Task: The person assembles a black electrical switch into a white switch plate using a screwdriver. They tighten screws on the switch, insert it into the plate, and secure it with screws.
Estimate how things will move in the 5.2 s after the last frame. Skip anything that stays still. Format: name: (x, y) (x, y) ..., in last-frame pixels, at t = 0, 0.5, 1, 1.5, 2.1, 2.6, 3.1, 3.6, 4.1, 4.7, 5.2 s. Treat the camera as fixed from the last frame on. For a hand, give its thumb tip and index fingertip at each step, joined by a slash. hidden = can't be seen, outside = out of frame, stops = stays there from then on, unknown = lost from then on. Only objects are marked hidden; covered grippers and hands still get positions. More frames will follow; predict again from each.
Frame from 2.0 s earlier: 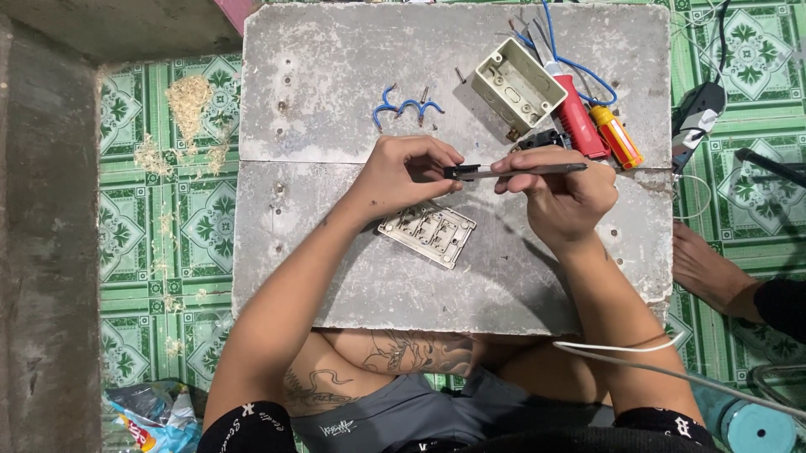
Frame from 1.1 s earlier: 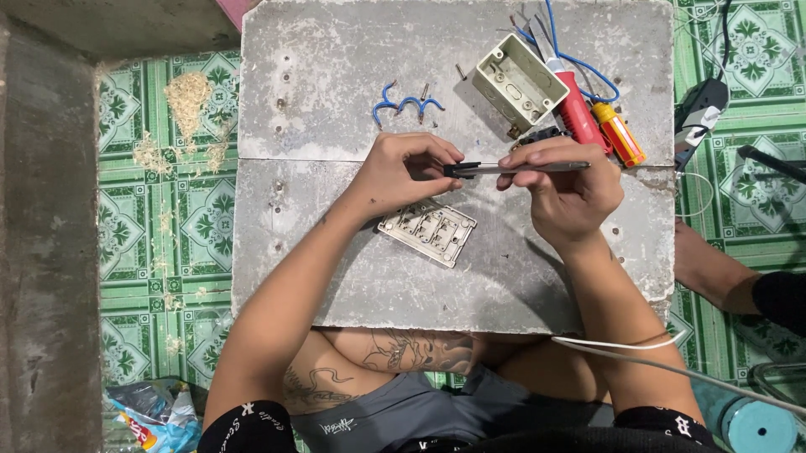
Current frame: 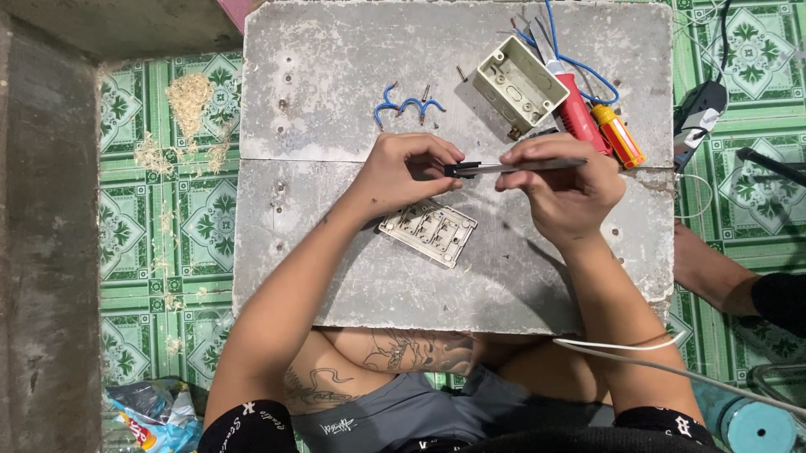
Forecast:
black electrical switch: (461, 169) (460, 168) (461, 168) (462, 166) (460, 169) (464, 169) (464, 171) (458, 161) (447, 164) (439, 173) (470, 144)
thin metal screwdriver: (523, 166) (517, 166) (521, 169) (545, 166) (533, 167) (529, 167) (529, 165) (542, 159) (491, 161) hidden hidden
left hand: (453, 181)/(454, 163) (452, 180)/(453, 161) (452, 179)/(453, 160) (452, 177)/(454, 153) (451, 182)/(453, 160) (453, 178)/(456, 155) (454, 181)/(457, 157) (450, 165)/(453, 147) (444, 154)/(449, 142) (450, 163)/(442, 122) (416, 168)/(415, 156)
right hand: (503, 171)/(525, 158) (494, 171)/(512, 165) (496, 172)/(522, 170) (531, 166)/(560, 157) (516, 168)/(544, 159) (509, 167)/(534, 161) (512, 166)/(538, 159) (539, 157)/(552, 149) (480, 166)/(482, 146) (434, 187)/(434, 144) (489, 151)/(465, 120)

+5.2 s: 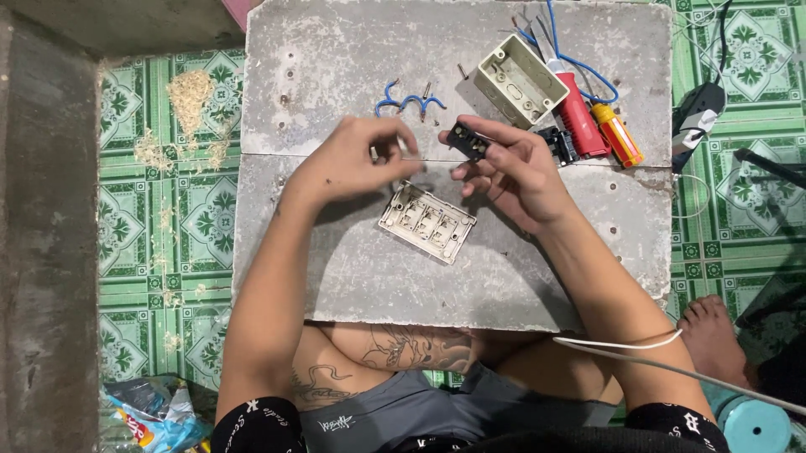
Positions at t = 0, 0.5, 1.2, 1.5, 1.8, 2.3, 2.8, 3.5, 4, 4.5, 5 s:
black electrical switch: (469, 141) (499, 128) (484, 138) (471, 150) (464, 160) (458, 173) (455, 172) (449, 184) (420, 216) (419, 206) (420, 205)
white switch plate: (427, 223) (435, 227) (438, 167) (451, 164) (454, 168) (455, 177) (451, 177) (449, 188) (427, 220) (427, 211) (443, 208)
left hand: (415, 165)/(413, 153) (397, 248)/(414, 182) (434, 201)/(424, 123) (446, 200)/(438, 117) (450, 204)/(445, 120) (453, 208)/(450, 127) (450, 210)/(451, 134) (440, 238)/(461, 124) (384, 105)/(419, 118) (414, 136)/(423, 139) (416, 245)/(448, 171)
right hand: (487, 147)/(464, 117) (533, 126)/(487, 109) (489, 155)/(500, 133) (468, 170)/(487, 142) (461, 180)/(482, 153) (455, 184)/(472, 170) (453, 184)/(467, 175) (446, 200)/(472, 183) (424, 236)/(430, 214) (422, 225)/(435, 208) (476, 143)/(478, 136)

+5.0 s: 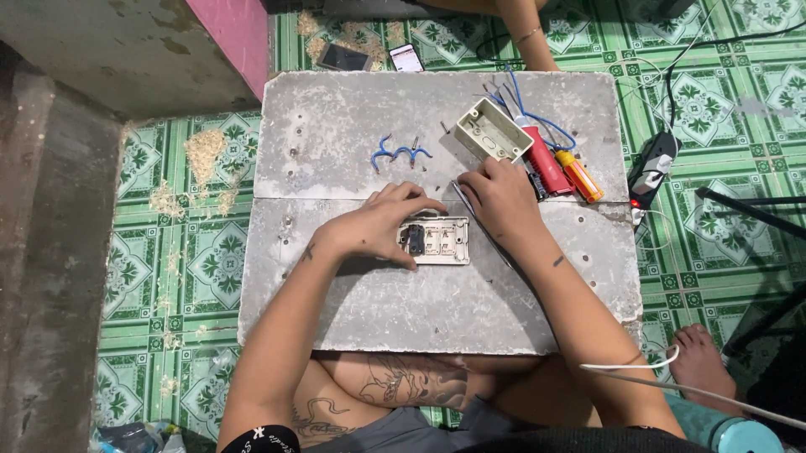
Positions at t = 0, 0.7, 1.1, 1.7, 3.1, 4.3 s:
black electrical switch: (416, 239) (420, 224) (423, 214) stops
white switch plate: (436, 240) (438, 226) (436, 220) stops
small metal screw: hidden hidden (444, 196) (438, 204) (434, 228) (437, 223)
left hand: (413, 274)/(440, 209) (417, 255)/(433, 200) (436, 230)/(437, 190) (432, 210)/(436, 208) (424, 243)/(422, 202) (415, 237)/(419, 203)
right hand: (463, 187)/(464, 181) (470, 177)/(474, 171) (446, 195)/(446, 194) (443, 202)/(442, 204) (442, 231)/(444, 227) (447, 226)/(444, 224)

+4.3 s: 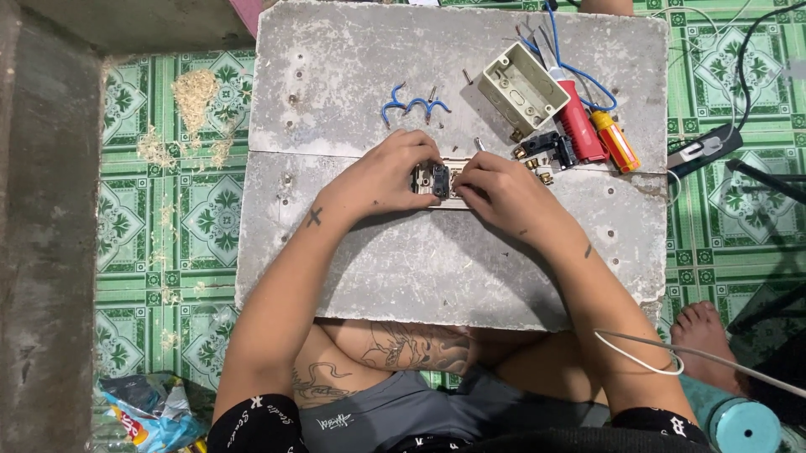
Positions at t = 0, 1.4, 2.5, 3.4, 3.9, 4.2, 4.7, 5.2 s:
white switch plate: (451, 184) (452, 184) (454, 182) (450, 189) (452, 190) (461, 192) stops
small metal screw: hidden hidden hidden hidden hidden hidden (501, 176) (477, 181)
left hand: (428, 202)/(434, 163) (431, 202)/(434, 163) (432, 202)/(433, 162) (424, 206)/(430, 163) (427, 208)/(432, 166) (435, 210)/(441, 166) (456, 195)/(461, 160) (463, 185)/(462, 184)
right hand: (465, 191)/(461, 189) (464, 203)/(457, 196) (462, 210)/(458, 204) (554, 190)/(556, 189) (561, 199)/(558, 195) (557, 199)/(559, 197) (509, 184)/(507, 175) (482, 182)/(483, 179)

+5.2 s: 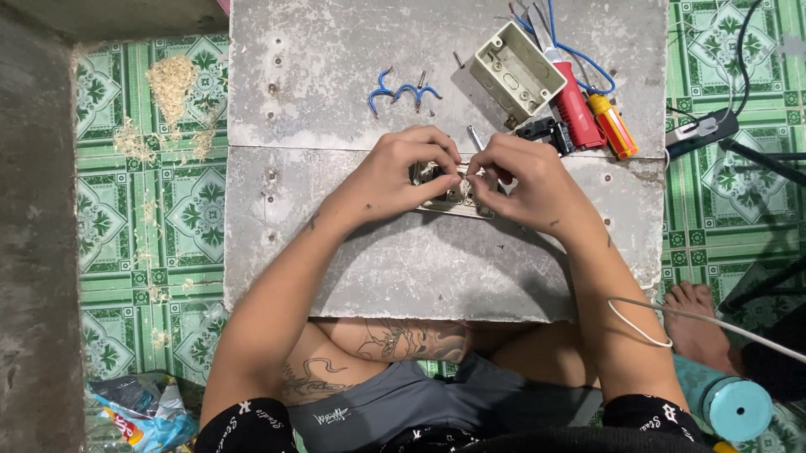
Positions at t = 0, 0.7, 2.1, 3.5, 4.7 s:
right hand: (472, 176)/(473, 173) (517, 174)/(521, 170) (469, 171)/(467, 173) (463, 173)/(462, 173) (468, 163)/(467, 165)

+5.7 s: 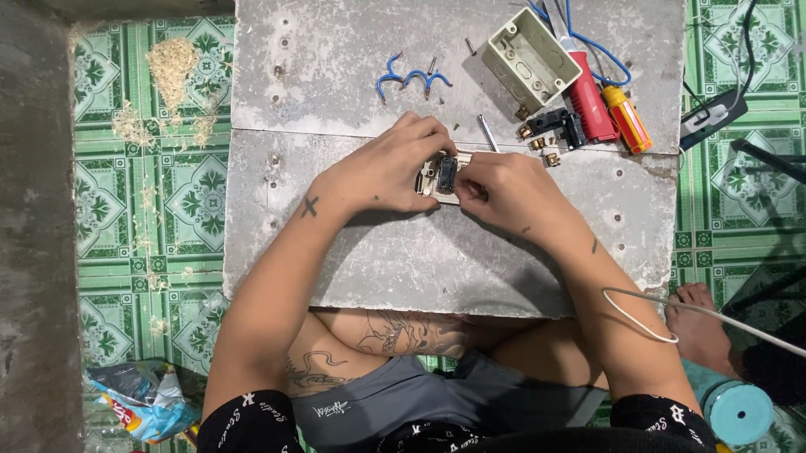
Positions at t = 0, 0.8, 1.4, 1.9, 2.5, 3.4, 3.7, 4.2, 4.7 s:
left hand: (428, 207)/(442, 153) (431, 206)/(443, 152) (439, 199)/(444, 150) (436, 198)/(443, 153) (419, 186)/(430, 148) (430, 189)/(441, 152) stops
right hand: (464, 194)/(468, 190) (465, 188)/(466, 186) (492, 167)/(490, 163) (549, 133)/(544, 126) (555, 148)/(552, 140) (554, 151)/(561, 154) (567, 149)/(569, 145) (554, 154)/(559, 151) (556, 156)/(559, 149)

